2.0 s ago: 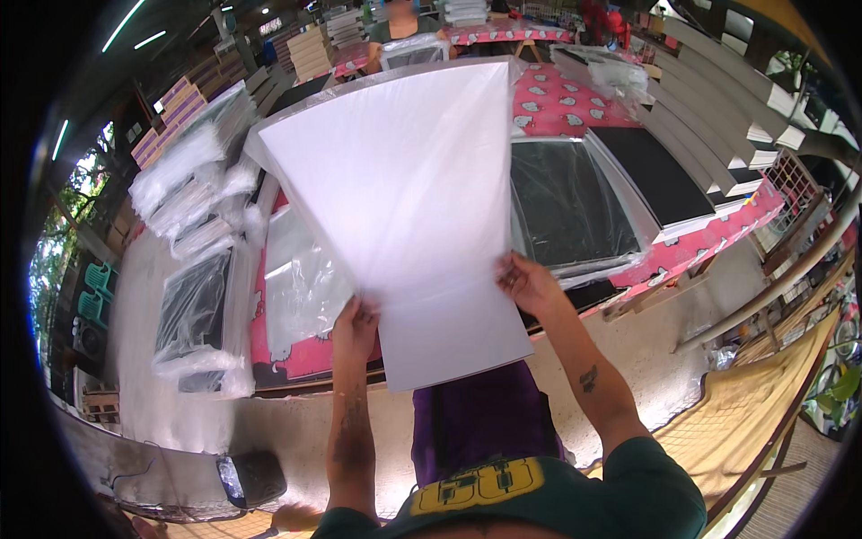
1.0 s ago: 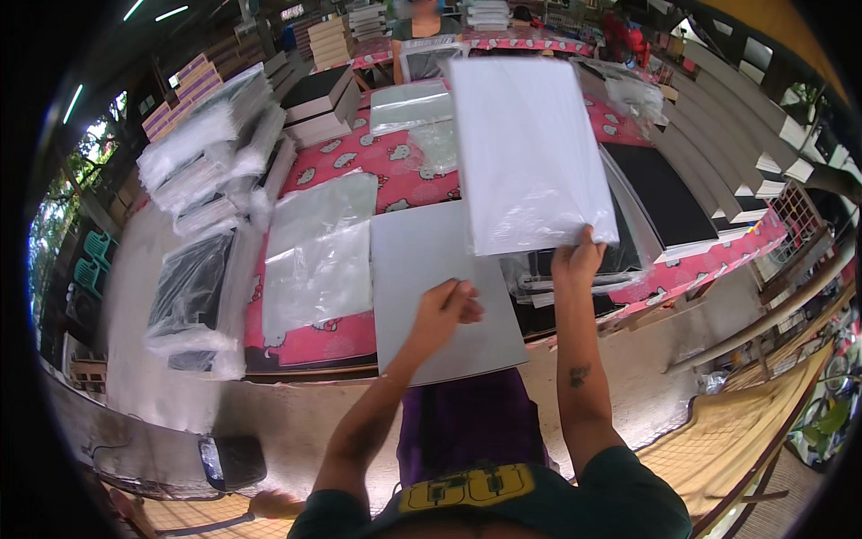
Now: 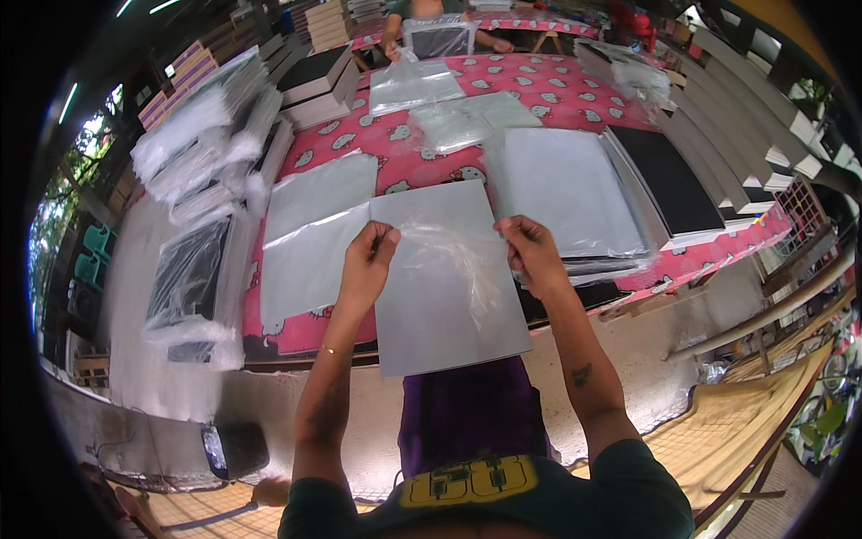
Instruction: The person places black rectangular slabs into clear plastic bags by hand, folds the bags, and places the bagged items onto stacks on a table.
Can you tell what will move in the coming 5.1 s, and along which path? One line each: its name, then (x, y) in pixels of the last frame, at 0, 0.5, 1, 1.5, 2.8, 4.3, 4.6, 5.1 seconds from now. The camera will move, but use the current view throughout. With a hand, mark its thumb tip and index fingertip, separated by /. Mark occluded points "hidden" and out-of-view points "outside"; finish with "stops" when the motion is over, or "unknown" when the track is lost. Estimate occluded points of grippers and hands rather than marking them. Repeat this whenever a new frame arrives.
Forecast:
black and white slab: (444, 276) (444, 276) (444, 276) (444, 276) (444, 276) (436, 319) (397, 178) (459, 316)
clear plastic bag: (447, 263) (451, 259) (440, 248) (438, 267) (453, 329) (452, 392) (392, 196) (457, 317)
left hand: (394, 237)/(394, 246) (395, 225)/(393, 232) (381, 238)/(381, 245) (412, 275)/(413, 248) (358, 323)/(361, 325) (360, 403)/(352, 371) (258, 253)/(273, 220) (363, 308)/(357, 273)
right hand: (497, 230)/(492, 230) (500, 237)/(486, 240) (510, 247)/(493, 250) (456, 306)/(453, 285) (542, 317)/(525, 322) (573, 355)/(564, 330) (582, 170)/(558, 145) (523, 243)/(511, 235)

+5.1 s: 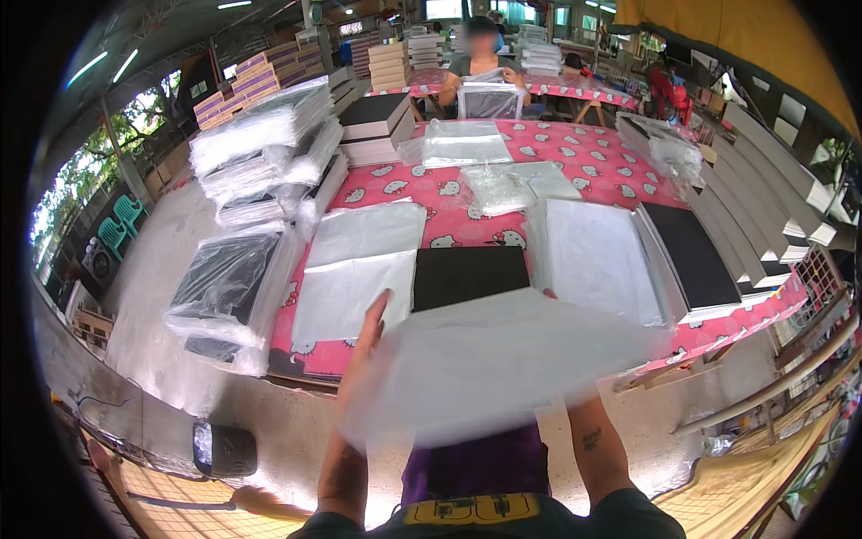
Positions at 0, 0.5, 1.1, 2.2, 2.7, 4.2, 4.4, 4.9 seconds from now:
black and white slab: (492, 364) (425, 158) (549, 214) (600, 267) stops
clear plastic bag: (492, 364) (425, 165) (549, 216) (600, 267) stops
clear plastic bag: hidden hidden hidden (372, 266) (367, 272) (462, 325) (461, 322) (441, 337)
left hand: (404, 342)/(405, 310) (361, 233)/(366, 219) (494, 279)/(496, 278) (399, 307)/(396, 297) (330, 276)/(330, 278) (413, 326)/(423, 317) (424, 294)/(432, 285) (383, 339)/(383, 314)
right hand: (557, 306)/(547, 298) (587, 288)/(571, 276) (623, 269)/(626, 262) (588, 299)/(602, 284) (505, 319)/(502, 312) (529, 328)/(517, 314) (512, 307)/(516, 296) (563, 331)/(553, 330)

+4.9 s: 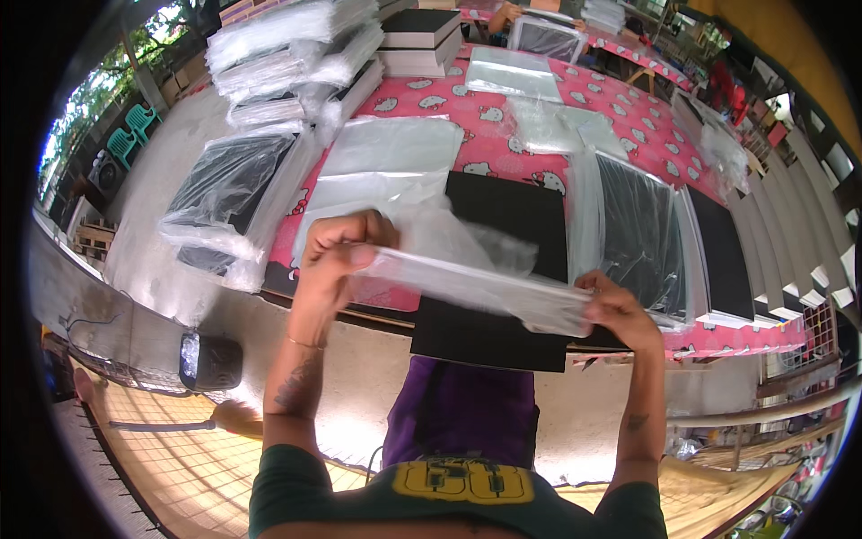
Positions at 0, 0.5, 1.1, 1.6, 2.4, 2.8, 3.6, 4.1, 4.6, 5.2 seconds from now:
black and white slab: (496, 267) (496, 267) (496, 267) (496, 267) (501, 150) (496, 142) (596, 164) (632, 228) (644, 229) (644, 229)
clear plastic bag: (471, 286) (559, 369) (507, 342) (479, 381) (511, 115) (499, 134) (598, 164) (633, 228) (644, 229) (644, 229)
clear plastic bag: hidden (386, 226) (386, 226) (386, 226) (386, 226) (386, 226) (386, 226) (380, 205) (488, 262) (505, 266)
left hand: (401, 279)/(405, 246) (464, 374)/(466, 363) (398, 357)/(413, 352) (398, 361)/(402, 337) (364, 116)/(370, 97) (400, 214)/(401, 203) (531, 258)/(531, 264) (370, 228)/(365, 229) (431, 188)/(434, 203) (420, 282)/(433, 277)
right hand: (598, 301)/(586, 296) (633, 330)/(614, 316) (626, 351)/(607, 341) (555, 387)/(568, 351) (636, 181)/(624, 162) (562, 246)/(553, 247) (656, 239)/(661, 237) (690, 277)/(705, 292) (557, 246)/(551, 235) (569, 255)/(595, 246)

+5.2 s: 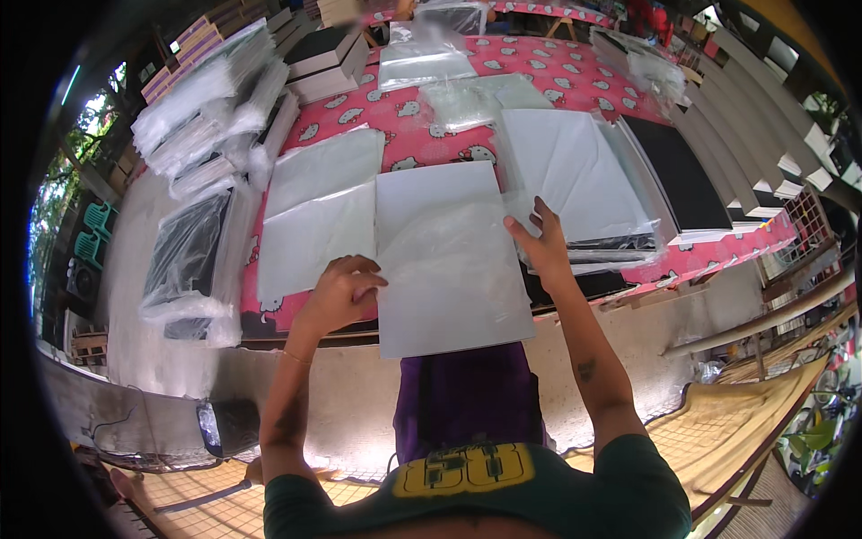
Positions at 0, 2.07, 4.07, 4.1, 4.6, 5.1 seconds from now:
black and white slab: (448, 259) (448, 259) (415, 140) (415, 140) (504, 109) (586, 182)
clear plastic bag: (444, 249) (538, 287) (416, 139) (416, 139) (504, 116) (586, 183)
left hand: (373, 286)/(383, 279) (393, 303)/(400, 293) (355, 195)/(353, 183) (358, 189)/(357, 177) (471, 172)/(473, 183) (336, 256)/(334, 252)
right hand: (509, 220)/(539, 203) (580, 239)/(551, 248) (512, 209)/(501, 212) (512, 209)/(501, 211) (606, 174)/(607, 167) (664, 224)/(667, 226)

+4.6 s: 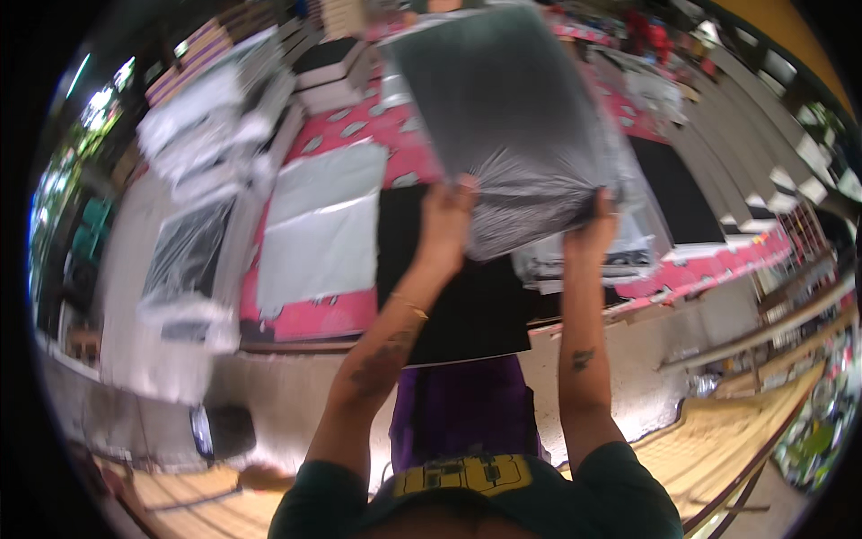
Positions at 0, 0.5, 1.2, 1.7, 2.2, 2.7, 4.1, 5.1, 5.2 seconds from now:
black and white slab: (509, 128) (588, 201) (581, 199) stops
clear plastic bag: (509, 135) (588, 201) (581, 199) stops
clear plastic bag: (323, 226) (321, 230) (411, 269) (447, 283) (478, 265) (386, 294) (449, 344) (453, 381) (455, 375)
left hand: (476, 188)/(477, 199) (339, 264)/(338, 261) (402, 250)/(397, 248) (332, 271)/(334, 270) (390, 253)/(385, 234) (355, 244)/(358, 247) (394, 343)/(407, 343) (384, 375)/(382, 354) (387, 378)/(381, 353)
right hand: (605, 193)/(606, 186) (661, 242)/(664, 244) (456, 266)/(447, 259) (585, 255)/(565, 239) (491, 267)/(489, 253) (519, 290)/(495, 268) (572, 300)/(549, 281) (541, 370)/(537, 349) (540, 365)/(537, 336)

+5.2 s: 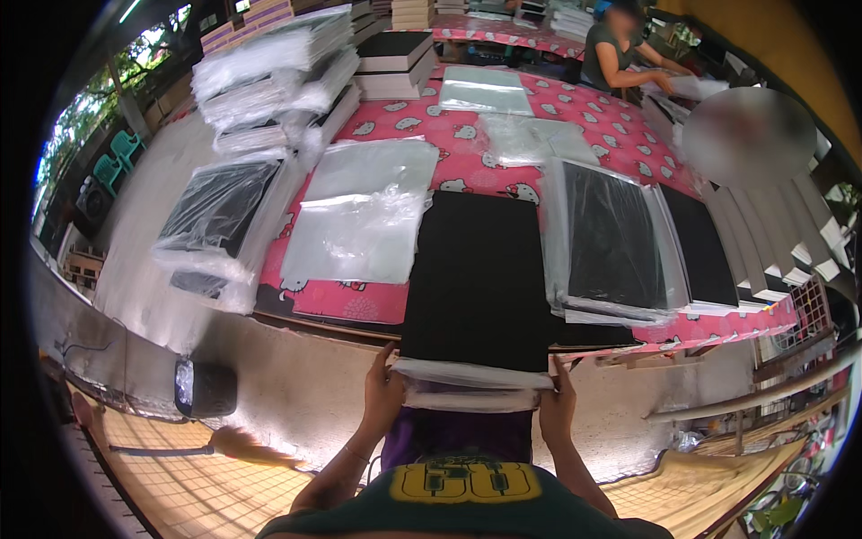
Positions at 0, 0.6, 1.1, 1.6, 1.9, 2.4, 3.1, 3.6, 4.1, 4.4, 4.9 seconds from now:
black and white slab: (478, 283) (481, 286) (483, 312) (495, 184) (493, 186) (539, 128) (621, 233) (626, 239) stops
black and white slab: hidden hidden (510, 340) (510, 340) (510, 340) (510, 340) (475, 275) (468, 268) stops
clear plastic bag: (471, 384) (482, 388) (480, 385) (495, 156) (492, 186) (537, 128) (621, 233) (626, 239) stops
clear plastic bag: (357, 226) (357, 226) (357, 226) (357, 226) (357, 226) (357, 226) (357, 226) (406, 210) (497, 242) (513, 258) (509, 258)
left hand: (397, 376)/(395, 350) (397, 382)/(401, 352) (382, 366)/(374, 343) (363, 212)/(375, 194) (398, 258)/(395, 244) (473, 180)/(470, 162) (456, 311)/(463, 277) (422, 218)/(412, 225) (468, 274)/(456, 249) (500, 310)/(501, 264) (488, 292)/(480, 263)
right hand: (546, 388)/(549, 360) (564, 372)/(566, 358) (571, 389)/(583, 360) (604, 237)/(595, 223) (567, 285)/(560, 284) (617, 288)/(612, 275) (661, 283)/(668, 286) (513, 275)/(491, 271) (522, 286)/(512, 252) (512, 288)/(508, 267) (514, 298)/(508, 286)

